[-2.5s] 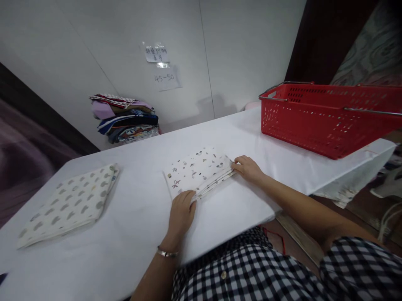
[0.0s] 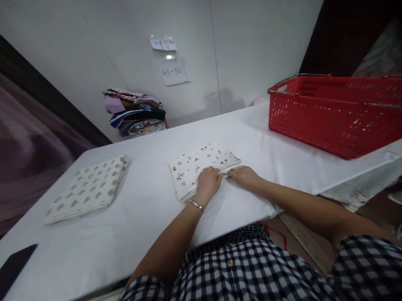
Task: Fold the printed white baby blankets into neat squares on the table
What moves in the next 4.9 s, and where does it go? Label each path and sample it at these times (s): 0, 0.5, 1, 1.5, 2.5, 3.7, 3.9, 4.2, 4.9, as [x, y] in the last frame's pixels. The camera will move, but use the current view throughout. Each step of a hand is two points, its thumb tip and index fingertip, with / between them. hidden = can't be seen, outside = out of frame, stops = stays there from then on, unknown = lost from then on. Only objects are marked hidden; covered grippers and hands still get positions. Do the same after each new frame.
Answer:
left hand: [221, 175]/[219, 173] [222, 176]/[220, 172] [196, 173]/[194, 168] [201, 172]/[198, 166] [203, 173]/[201, 166] [214, 172]/[211, 164] [218, 174]/[218, 167] [218, 175]/[219, 167] [213, 183]/[214, 181]
right hand: [231, 176]/[231, 176] [231, 177]/[230, 176] [227, 179]/[227, 181] [223, 182]/[223, 183] [216, 188]/[216, 188] [244, 172]/[243, 172] [245, 172]/[245, 173] [247, 171]/[244, 171] [242, 170]/[236, 167]

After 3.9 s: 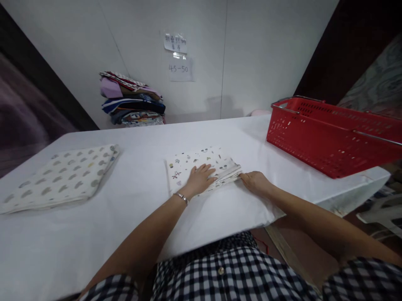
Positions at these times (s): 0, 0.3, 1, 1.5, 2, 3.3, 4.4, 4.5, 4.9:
white blanket with small mixed prints: [202, 167] [202, 168] [201, 168] [200, 168] [200, 169] [205, 172] [183, 167] [183, 167] [181, 164]
left hand: [216, 177]/[216, 170] [216, 178]/[217, 171] [211, 186]/[212, 183] [209, 184]/[210, 183] [209, 188]/[210, 188] [175, 185]/[169, 179] [161, 145]/[166, 138] [163, 145]/[166, 138] [165, 152]/[165, 147]
right hand: [243, 179]/[242, 179] [245, 178]/[242, 177] [241, 176]/[235, 172] [238, 175]/[235, 176] [234, 176]/[231, 175] unknown

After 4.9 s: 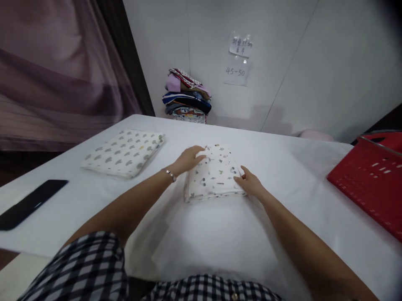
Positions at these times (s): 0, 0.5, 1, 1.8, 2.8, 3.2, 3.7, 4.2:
left hand: [205, 157]/[205, 151] [189, 190]/[198, 183] [186, 200]/[188, 188] [194, 194]/[196, 193] [200, 202]/[203, 201] [200, 205]/[202, 204] [194, 201]/[194, 200] [188, 200]/[188, 199]
right hand: [236, 177]/[242, 167] [231, 192]/[239, 175] [219, 211]/[216, 203] [216, 207]/[213, 201] [218, 205]/[212, 202] [213, 209]/[210, 204] [213, 207]/[210, 204] [210, 205]/[205, 193]

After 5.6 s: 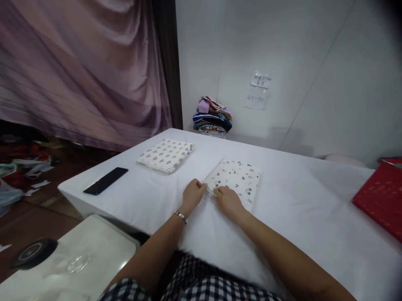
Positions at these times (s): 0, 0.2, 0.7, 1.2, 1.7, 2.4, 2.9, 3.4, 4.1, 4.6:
white blanket with small mixed prints: [234, 181] [236, 180] [235, 178] [233, 183] [242, 192] [244, 193] [244, 194] [247, 196] [245, 197] [244, 199]
left hand: [204, 184]/[201, 186] [213, 186]/[215, 179] [214, 186]/[216, 182] [215, 176]/[210, 178] [225, 186]/[218, 186] [227, 183]/[218, 182] [228, 186]/[217, 181] [229, 192]/[221, 184] [229, 194]/[223, 185] [229, 194]/[223, 187]
right hand: [217, 197]/[215, 192] [216, 208]/[217, 191] [233, 201]/[232, 192] [249, 187]/[258, 176] [259, 189]/[268, 183] [260, 189]/[268, 183] [263, 188]/[271, 181] [248, 194]/[248, 182] [227, 178]/[227, 172] [222, 176]/[221, 170]

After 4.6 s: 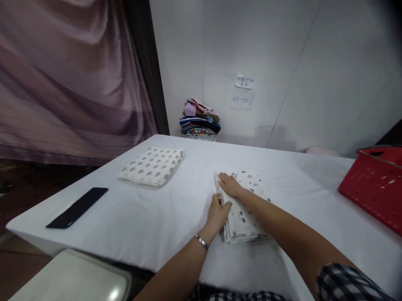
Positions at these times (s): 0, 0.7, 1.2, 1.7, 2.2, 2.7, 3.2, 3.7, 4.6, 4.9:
white blanket with small mixed prints: [244, 204] [244, 205] [244, 204] [246, 203] [249, 205] [270, 214] [269, 207] [260, 196] [249, 202] [249, 201]
right hand: [218, 182]/[217, 176] [238, 180]/[238, 173] [252, 185]/[253, 177] [262, 194]/[266, 192] [267, 199]/[263, 197] [281, 200]/[273, 194] [281, 193]/[270, 184] [274, 187]/[267, 179] [232, 199]/[233, 197] [231, 202]/[229, 199]

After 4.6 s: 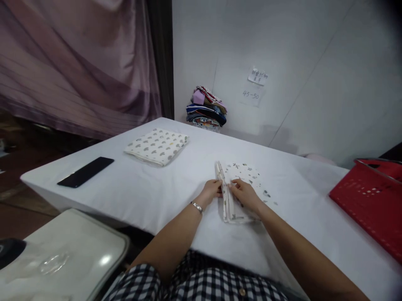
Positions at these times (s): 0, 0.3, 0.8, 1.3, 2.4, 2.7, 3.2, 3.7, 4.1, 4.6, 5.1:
white blanket with small mixed prints: [245, 191] [244, 190] [246, 190] [246, 190] [240, 194] [245, 193] [250, 192] [252, 185] stops
left hand: [225, 180]/[226, 184] [226, 183]/[227, 184] [224, 186]/[227, 184] [226, 179]/[224, 185] [225, 185]/[223, 185] [225, 185]/[223, 185] [230, 187]/[231, 186] [242, 194]/[239, 194] [213, 177]/[214, 174] [221, 172]/[218, 179] [217, 171]/[216, 178]
right hand: [230, 186]/[230, 184] [228, 188]/[227, 186] [229, 190]/[226, 188] [225, 192]/[224, 189] [219, 167]/[220, 169] [246, 171]/[247, 168] [253, 168]/[258, 166] [244, 175]/[242, 171] [245, 194]/[242, 188] [247, 197]/[244, 192] [247, 199]/[244, 193]

